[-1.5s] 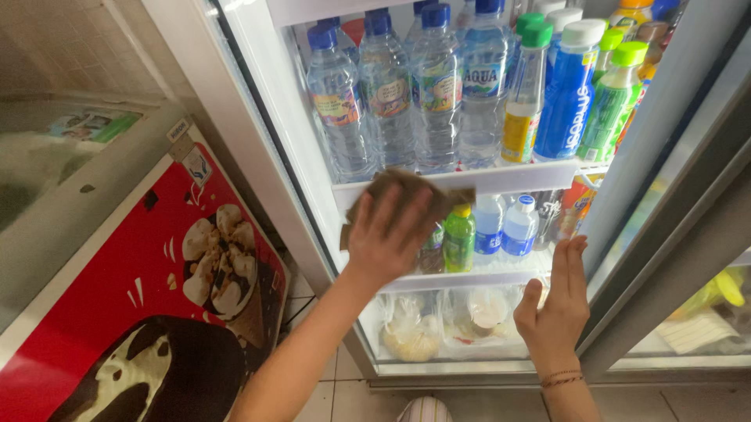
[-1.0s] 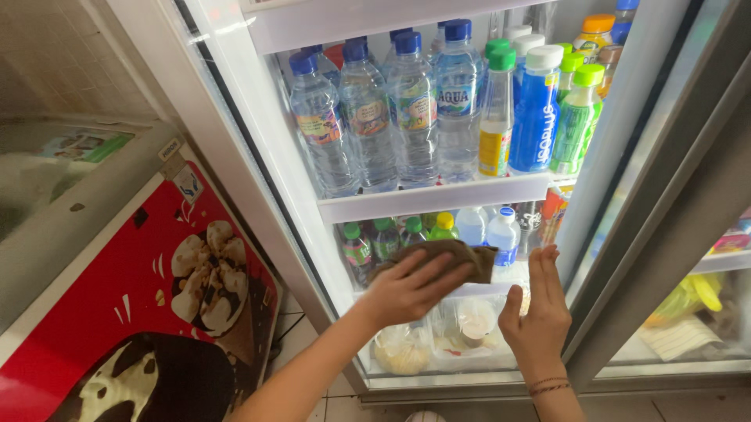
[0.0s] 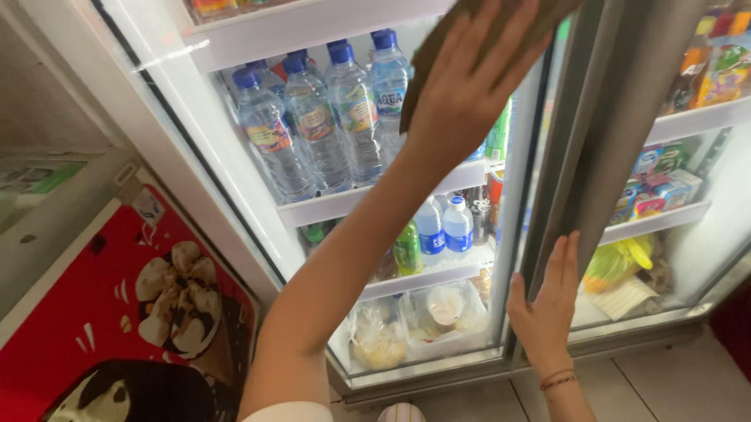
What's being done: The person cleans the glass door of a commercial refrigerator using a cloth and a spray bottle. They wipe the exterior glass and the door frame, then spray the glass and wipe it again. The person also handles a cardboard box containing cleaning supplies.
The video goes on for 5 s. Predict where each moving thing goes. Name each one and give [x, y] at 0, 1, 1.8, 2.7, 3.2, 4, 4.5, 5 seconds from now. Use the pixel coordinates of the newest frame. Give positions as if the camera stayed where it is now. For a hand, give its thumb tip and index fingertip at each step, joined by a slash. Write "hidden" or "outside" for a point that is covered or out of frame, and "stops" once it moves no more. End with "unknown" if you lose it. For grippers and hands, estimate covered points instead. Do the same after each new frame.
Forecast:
olive-brown cloth: [481, 47] [507, 318] [430, 329] [331, 333] [309, 323] [381, 310] [412, 317] [430, 356]
left hand: [489, 94]/[523, 56] [505, 345]/[521, 328] [431, 347]/[454, 334] [335, 349]/[350, 338] [314, 339]/[318, 333] [382, 333]/[392, 325] [415, 339]/[433, 332] [435, 374]/[448, 363]
right hand: [518, 275]/[563, 235] [542, 369]/[564, 334] [476, 373]/[485, 343] [403, 363]/[408, 335] [388, 363]/[388, 337] [441, 371]/[439, 352] [479, 376]/[476, 359] [512, 385]/[509, 367]

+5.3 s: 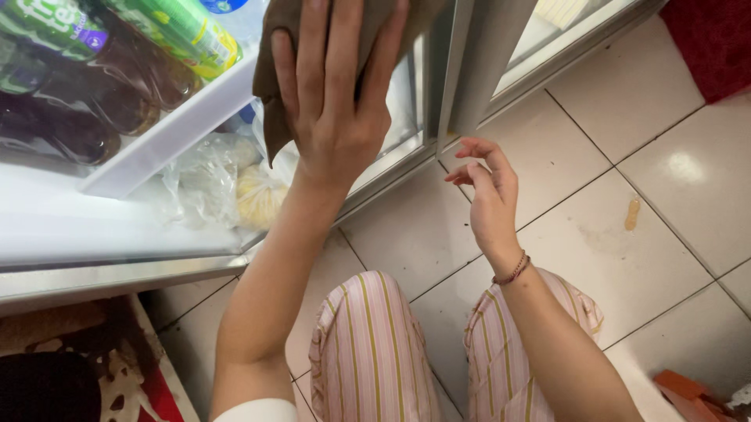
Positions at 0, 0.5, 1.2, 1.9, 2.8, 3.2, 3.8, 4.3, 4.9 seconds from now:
olive-brown cloth: [334, 53] [369, 169] [394, 172] [222, 305] [226, 302] outside [230, 268] [311, 240] [386, 161]
left hand: [356, 72]/[378, 38] [391, 190]/[397, 172] [400, 193]/[404, 174] [229, 311]/[241, 290] [221, 310]/[230, 293] outside [245, 274]/[243, 259] [326, 244]/[330, 217] [400, 169]/[406, 144]
right hand: [477, 165]/[463, 144] [483, 162]/[468, 143] [441, 181]/[424, 168] [327, 315]/[310, 308] [302, 314]/[283, 306] [333, 276]/[316, 270] [346, 251]/[328, 246] [381, 228]/[361, 222] [430, 200]/[413, 192]

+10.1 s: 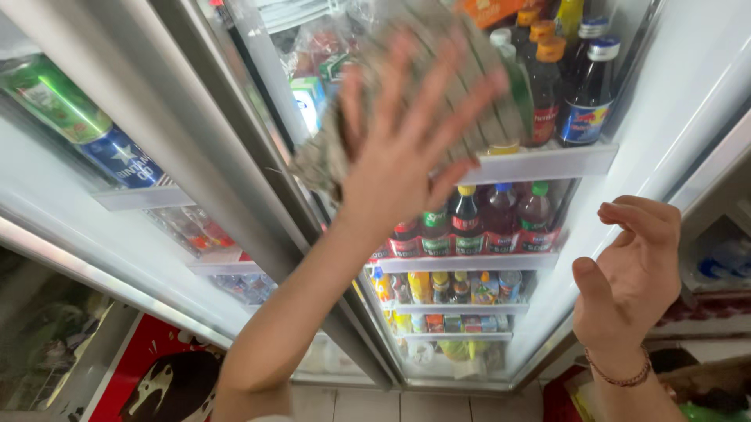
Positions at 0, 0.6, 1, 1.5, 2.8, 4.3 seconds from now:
green checked cloth: [417, 105] [439, 91] outside outside outside [370, 97]
left hand: [471, 169]/[483, 102] [484, 115]/[517, 47] outside outside outside [415, 131]/[424, 89]
right hand: [577, 256]/[613, 208] [627, 94]/[700, 14] [677, 81]/[745, 9] [733, 87]/outside [744, 144]/outside [522, 220]/[523, 206]

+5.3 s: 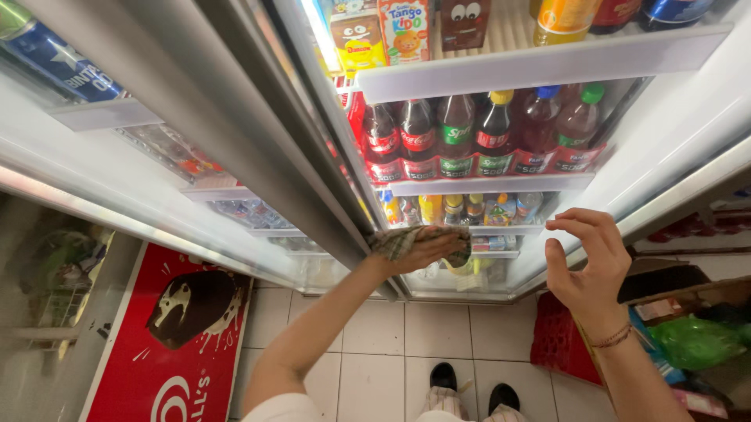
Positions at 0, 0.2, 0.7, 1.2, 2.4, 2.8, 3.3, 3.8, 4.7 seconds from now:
green checked cloth: [422, 245] [462, 144] [462, 240] [484, 240] [466, 170] [392, 176] [439, 257] [441, 269] [480, 279]
left hand: [439, 249]/[468, 238] [466, 162]/[496, 145] [475, 241]/[511, 233] [508, 245]/[540, 235] [477, 195]/[480, 178] [420, 185]/[404, 173] [458, 253]/[465, 245] [451, 271]/[460, 263] [495, 279]/[512, 275]
right hand: [551, 235]/[554, 224] [554, 238]/[553, 228] [574, 245]/[576, 233] [581, 254]/[581, 245] [545, 261]/[547, 258] [528, 265]/[531, 263] [530, 273]/[532, 271] [525, 284]/[525, 282] [557, 285]/[557, 282]

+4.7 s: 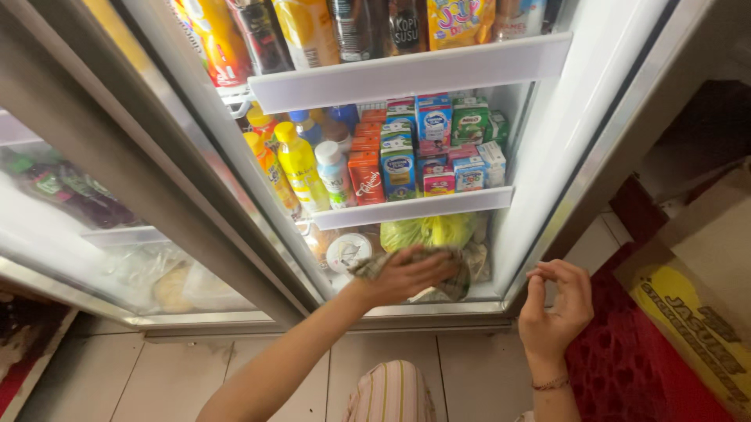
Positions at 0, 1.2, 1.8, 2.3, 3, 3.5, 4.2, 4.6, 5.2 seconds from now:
green checked cloth: [417, 271] [525, 245] [426, 226] [366, 304] [352, 285] [382, 221] [437, 260] [416, 328] [455, 334]
left hand: [441, 272]/[466, 261] [538, 264]/[571, 246] [431, 241]/[452, 225] [378, 311]/[402, 306] [356, 287]/[363, 273] [379, 244]/[395, 232] [445, 279]/[456, 264] [427, 339]/[449, 330] [474, 352]/[488, 344]
right hand: [539, 272]/[539, 264] [578, 280]/[582, 272] [480, 284]/[480, 277] [429, 286]/[427, 279] [419, 288]/[415, 281] [447, 287]/[447, 285] [504, 294]/[507, 283] [534, 301]/[538, 287] [554, 325]/[564, 315]

